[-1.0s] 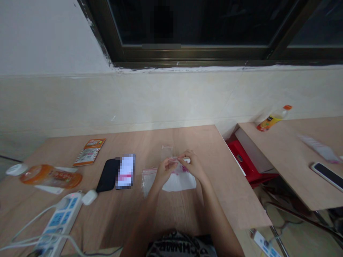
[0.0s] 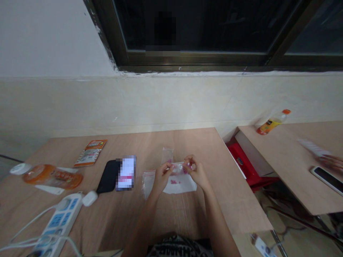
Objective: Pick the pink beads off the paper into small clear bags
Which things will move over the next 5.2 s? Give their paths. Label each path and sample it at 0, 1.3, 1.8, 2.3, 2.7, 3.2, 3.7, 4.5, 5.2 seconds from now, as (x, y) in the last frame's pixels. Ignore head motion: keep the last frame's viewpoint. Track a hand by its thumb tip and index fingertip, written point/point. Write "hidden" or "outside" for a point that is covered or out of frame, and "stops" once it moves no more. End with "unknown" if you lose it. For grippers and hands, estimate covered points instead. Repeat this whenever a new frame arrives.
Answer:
small clear zip bag: (178, 168) (179, 168) (180, 169) (180, 171) (178, 162) (177, 154) stops
small clear zip bag: hidden hidden hidden hidden hidden (152, 182) (152, 182) (152, 179) (170, 179)
left hand: (176, 166)/(174, 169) (175, 168)/(173, 170) (175, 168)/(174, 171) (175, 171)/(175, 175) (164, 168)/(161, 163) (144, 176)/(141, 175) (156, 178)/(142, 173) (156, 178)/(141, 172) (173, 186)/(171, 167)
right hand: (185, 165)/(185, 161) (180, 168)/(179, 159) (180, 168)/(179, 159) (177, 174)/(178, 159) (181, 160)/(183, 150) (181, 154)/(183, 146) (195, 162)/(195, 160) (193, 168)/(193, 169) (193, 173)/(192, 174)

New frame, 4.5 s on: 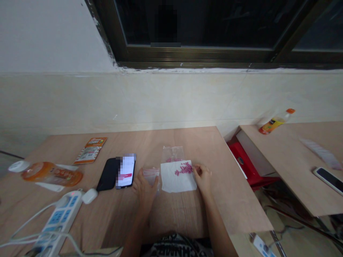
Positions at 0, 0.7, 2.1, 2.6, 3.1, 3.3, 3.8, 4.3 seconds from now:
small clear zip bag: (152, 177) (169, 177) (175, 178) stops
left hand: (155, 176)/(141, 169) (173, 184)/(171, 165) (181, 181)/(174, 168) stops
right hand: (193, 167)/(193, 167) (193, 171)/(192, 172) (188, 172)/(185, 170) (191, 169)/(188, 167) (190, 169)/(188, 169) (183, 173)/(181, 173) (189, 169)/(188, 168) (187, 168)/(185, 168)

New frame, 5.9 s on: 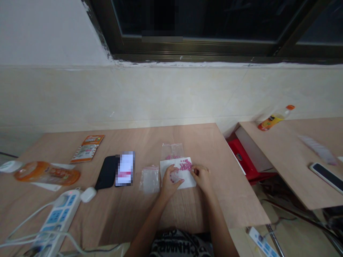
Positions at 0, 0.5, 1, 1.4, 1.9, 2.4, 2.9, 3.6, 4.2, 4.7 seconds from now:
left hand: (182, 180)/(174, 165) (182, 180)/(174, 165) (182, 180)/(174, 165) (182, 180)/(174, 165) (182, 180)/(173, 165) (182, 180)/(174, 165) (183, 180)/(173, 165) (165, 171)/(169, 165) stops

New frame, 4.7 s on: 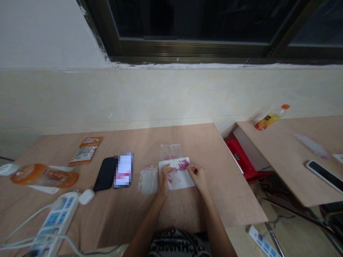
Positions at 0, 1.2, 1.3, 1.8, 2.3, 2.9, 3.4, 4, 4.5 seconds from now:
left hand: (165, 172)/(169, 165) (173, 170)/(171, 167) (173, 170)/(171, 167) (172, 168)/(170, 166) (174, 170)/(172, 167) stops
right hand: (187, 167)/(187, 170) (191, 166)/(190, 167) (191, 166)/(190, 167) (188, 166)/(187, 168) (179, 173)/(177, 175) (188, 169)/(187, 169) (188, 168)/(187, 168) (178, 190)/(178, 189) (172, 226)/(170, 228)

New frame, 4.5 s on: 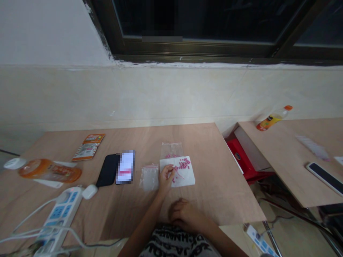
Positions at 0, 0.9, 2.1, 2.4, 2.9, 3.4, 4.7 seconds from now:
small clear zip bag: (177, 175) (175, 174) (178, 176) (179, 176) (176, 175) (173, 166) (172, 150)
small clear zip bag: hidden (147, 177) (147, 177) (147, 177) (147, 177) (147, 177) (153, 173)
left hand: (176, 170)/(173, 167) (170, 165)/(168, 165) (176, 174)/(177, 169) (177, 176)/(178, 167) (175, 171)/(178, 164) (167, 166)/(169, 159) (156, 170)/(143, 162)
right hand: (172, 223)/(170, 225) (181, 172)/(179, 170) (182, 174)/(181, 176) (182, 174)/(182, 177) (178, 175)/(178, 178) (176, 168)/(175, 171) (183, 177)/(182, 176)

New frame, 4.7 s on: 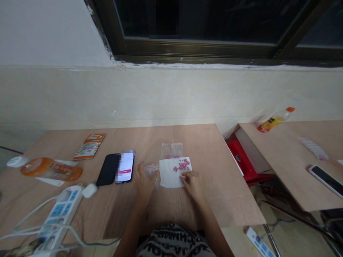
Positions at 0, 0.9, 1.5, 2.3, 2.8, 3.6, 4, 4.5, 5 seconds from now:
small clear zip bag: (152, 173) (170, 179) stops
left hand: (155, 170)/(143, 162) (176, 181)/(169, 169) stops
right hand: (182, 177)/(181, 177) (183, 175)/(182, 176) (179, 171)/(178, 172) (178, 174)/(177, 173) (176, 172)/(176, 173) (177, 171)/(177, 171) (178, 172)/(177, 172) (176, 171)/(175, 171) (176, 170)/(174, 170)

